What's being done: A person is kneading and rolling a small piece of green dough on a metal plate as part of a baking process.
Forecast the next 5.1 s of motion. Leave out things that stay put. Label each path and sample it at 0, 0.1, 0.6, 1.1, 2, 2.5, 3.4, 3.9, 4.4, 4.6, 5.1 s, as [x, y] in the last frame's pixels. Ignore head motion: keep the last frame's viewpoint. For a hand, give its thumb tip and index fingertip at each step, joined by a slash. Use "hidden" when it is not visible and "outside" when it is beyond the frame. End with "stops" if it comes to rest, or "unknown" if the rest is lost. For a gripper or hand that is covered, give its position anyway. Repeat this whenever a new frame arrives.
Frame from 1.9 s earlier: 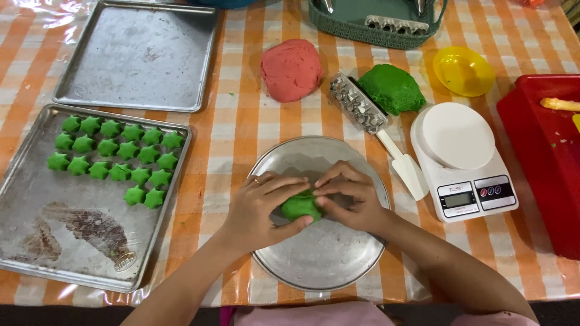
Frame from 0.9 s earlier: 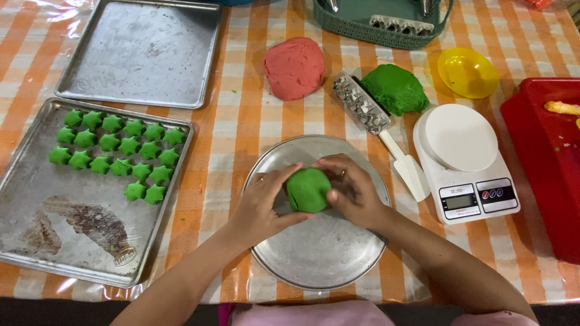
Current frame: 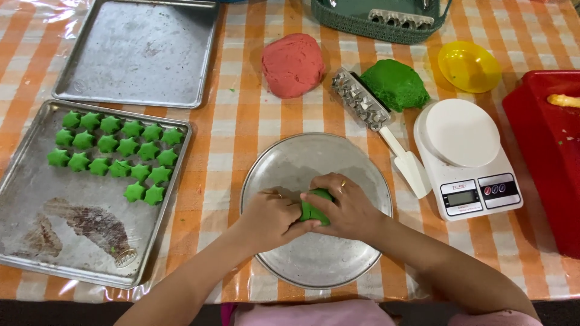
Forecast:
small green dough ball: [314, 206] [316, 206] [316, 206] [314, 207] [316, 203] [314, 198] [311, 200] [319, 198] stops
left hand: [320, 223]/[290, 226] [315, 218]/[290, 226] [318, 211]/[300, 219] [313, 208]/[299, 214] [317, 225]/[293, 203] [309, 204]/[305, 185] [302, 203]/[304, 183] [305, 197]/[314, 178] [316, 216]/[318, 187] [317, 218]/[322, 203] [312, 212]/[302, 212]
right hand: [301, 219]/[303, 197] [302, 219]/[303, 194] [304, 212]/[302, 191] [306, 209]/[297, 195] [315, 218]/[302, 186] [326, 186]/[315, 172] [310, 195]/[305, 191] [333, 173]/[315, 158] [302, 221]/[301, 164] [306, 247]/[300, 167] [323, 188]/[309, 178]

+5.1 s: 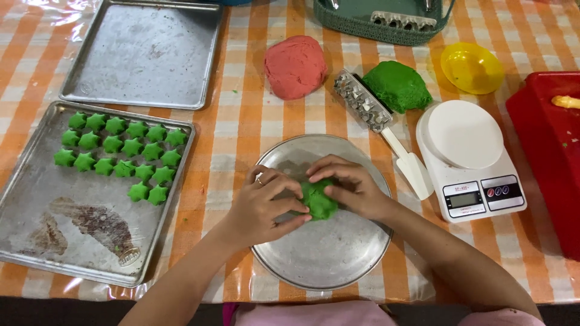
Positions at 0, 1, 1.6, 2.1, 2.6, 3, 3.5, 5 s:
left hand: [313, 213]/[303, 212] [311, 205]/[300, 206] [316, 232]/[302, 220] [307, 205]/[296, 208] [299, 207]/[297, 208] [299, 211]/[298, 207] [304, 211]/[297, 209] [330, 222]/[326, 194]
right hand: [324, 189]/[311, 179] [317, 204]/[305, 181] [331, 169]/[313, 169] [335, 164]/[316, 168] [339, 161]/[320, 167] [343, 159]/[321, 167] [344, 159]/[322, 168] [346, 158]/[319, 161]

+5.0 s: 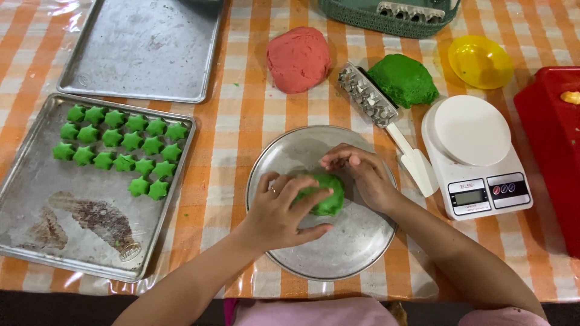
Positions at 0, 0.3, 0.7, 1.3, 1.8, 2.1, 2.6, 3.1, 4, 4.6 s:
small green dough ball: [322, 194] [322, 195] [324, 197] [305, 196] [328, 206] [308, 186] [320, 197] [295, 166] [321, 170] [318, 182]
left hand: [334, 221]/[330, 192] [327, 213]/[321, 174] [329, 214]/[322, 180] [287, 206]/[285, 165] [272, 178]/[283, 163] [298, 194]/[286, 154] [373, 183]/[364, 123] [300, 142]/[320, 142] [333, 193]/[334, 171] [340, 177]/[333, 172]
right hand: [351, 155]/[323, 158] [351, 152]/[324, 158] [325, 185]/[308, 167] [295, 200]/[293, 191] [311, 208]/[302, 199] [323, 161]/[305, 138] [329, 165]/[324, 135] [330, 144]/[325, 132] stops

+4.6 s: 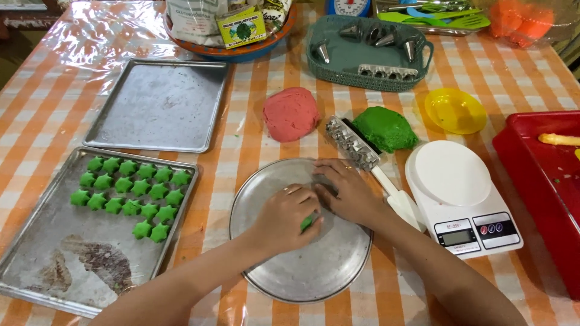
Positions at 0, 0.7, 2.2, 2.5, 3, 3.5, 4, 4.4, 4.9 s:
small green dough ball: [304, 222] hidden [300, 217] [297, 226] [292, 213] [288, 200] [291, 195] [299, 224] hidden
left hand: [324, 217]/[318, 212] [321, 232]/[316, 225] [316, 214]/[305, 206] [318, 219]/[311, 226] [325, 216]/[320, 221] [312, 218]/[302, 200] [311, 198]/[307, 194] [320, 224]/[319, 224] [325, 207]/[318, 206]

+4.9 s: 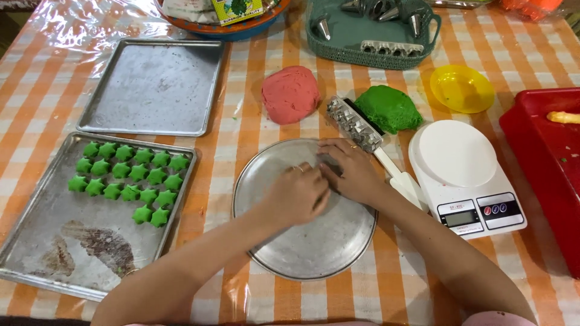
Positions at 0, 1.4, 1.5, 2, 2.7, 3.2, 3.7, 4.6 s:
small green dough ball: hidden [305, 225] [292, 223] [303, 203] [295, 180] [290, 164] hidden hidden
left hand: [327, 190]/[319, 189] [322, 227]/[314, 223] [312, 226]/[306, 226] [330, 214]/[325, 219] [336, 203]/[329, 189] [302, 168]/[296, 166] [300, 184]/[301, 179] [321, 220]/[311, 219]

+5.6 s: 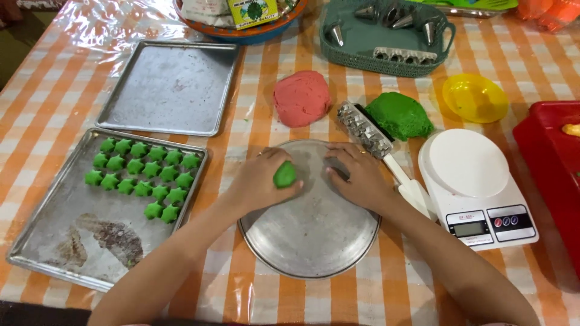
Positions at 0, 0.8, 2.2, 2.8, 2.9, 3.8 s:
small green dough ball: [285, 175] [290, 183] [293, 181] [295, 185] [303, 201] [296, 204]
left hand: [301, 185]/[292, 163] [307, 196]/[294, 169] [308, 176]/[309, 181] [313, 193]/[312, 174] [317, 212]/[316, 189] [311, 219]/[302, 183]
right hand: [328, 170]/[325, 157] [328, 170]/[325, 157] [324, 176]/[320, 163] [322, 175]/[320, 163] [322, 176]/[319, 163] [305, 210]/[305, 201]

